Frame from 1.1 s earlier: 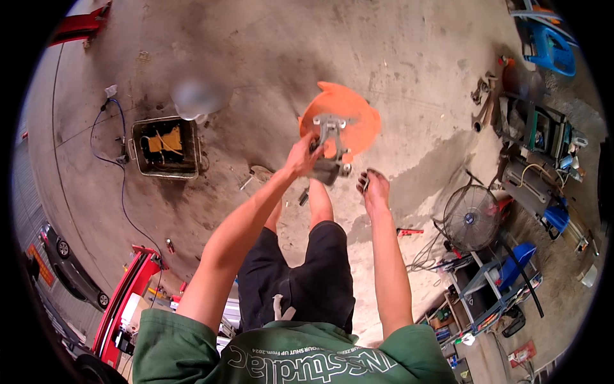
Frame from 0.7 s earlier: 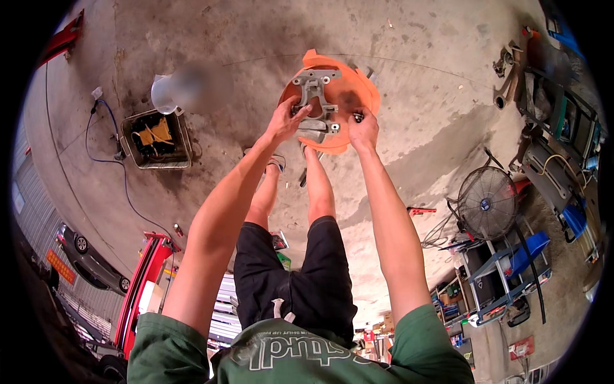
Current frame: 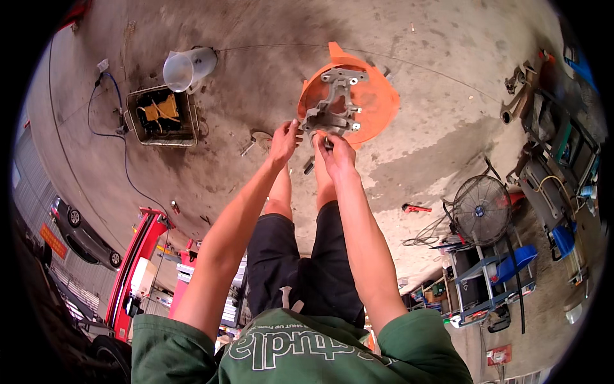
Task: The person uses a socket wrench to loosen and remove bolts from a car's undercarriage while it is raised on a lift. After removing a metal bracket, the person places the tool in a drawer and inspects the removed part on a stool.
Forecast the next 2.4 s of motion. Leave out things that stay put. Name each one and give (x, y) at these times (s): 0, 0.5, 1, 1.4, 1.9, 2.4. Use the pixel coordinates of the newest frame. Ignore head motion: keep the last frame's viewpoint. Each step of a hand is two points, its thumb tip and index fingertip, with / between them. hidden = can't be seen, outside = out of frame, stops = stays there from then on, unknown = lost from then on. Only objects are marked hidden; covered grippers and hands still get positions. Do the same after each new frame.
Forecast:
handful of dark bolts: (327, 144) (320, 121) (318, 120) (320, 119) (321, 119) (324, 116)
left hand: (294, 118)/(297, 125) (300, 117)/(306, 120) (292, 124)/(302, 129) (287, 126)/(298, 131) (297, 125)/(308, 127) (284, 146)/(288, 145)
right hand: (327, 133)/(329, 132) (325, 116)/(323, 114) (326, 122)/(325, 116) (326, 120)/(330, 114) stops

